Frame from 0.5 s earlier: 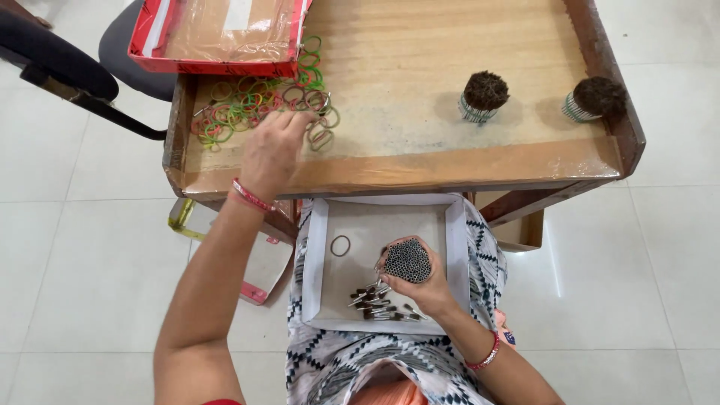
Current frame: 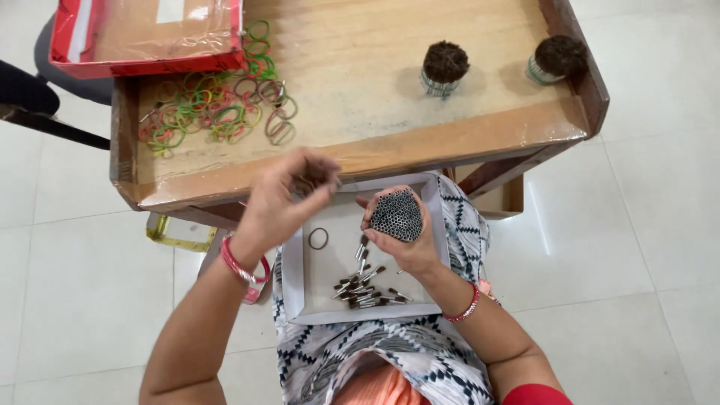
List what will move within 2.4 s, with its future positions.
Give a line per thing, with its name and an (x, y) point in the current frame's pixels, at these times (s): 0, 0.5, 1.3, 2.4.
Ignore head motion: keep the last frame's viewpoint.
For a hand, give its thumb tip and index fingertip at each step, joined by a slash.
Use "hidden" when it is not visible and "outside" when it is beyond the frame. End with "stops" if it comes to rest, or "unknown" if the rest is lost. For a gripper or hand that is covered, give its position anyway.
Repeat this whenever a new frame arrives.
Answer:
bundle of metal-ferruled brush heads: (396, 215) (391, 228) (376, 232) (391, 219)
brownish rubber band: (308, 183) (346, 240) (390, 225) (406, 241)
left hand: (329, 186)/(332, 167) (319, 243)/(324, 242) (389, 260)/(383, 198) (405, 250)/(386, 189)
right hand: (365, 235)/(380, 204) (366, 250)/(375, 217) (367, 239)/(380, 209) (367, 231)/(404, 186)

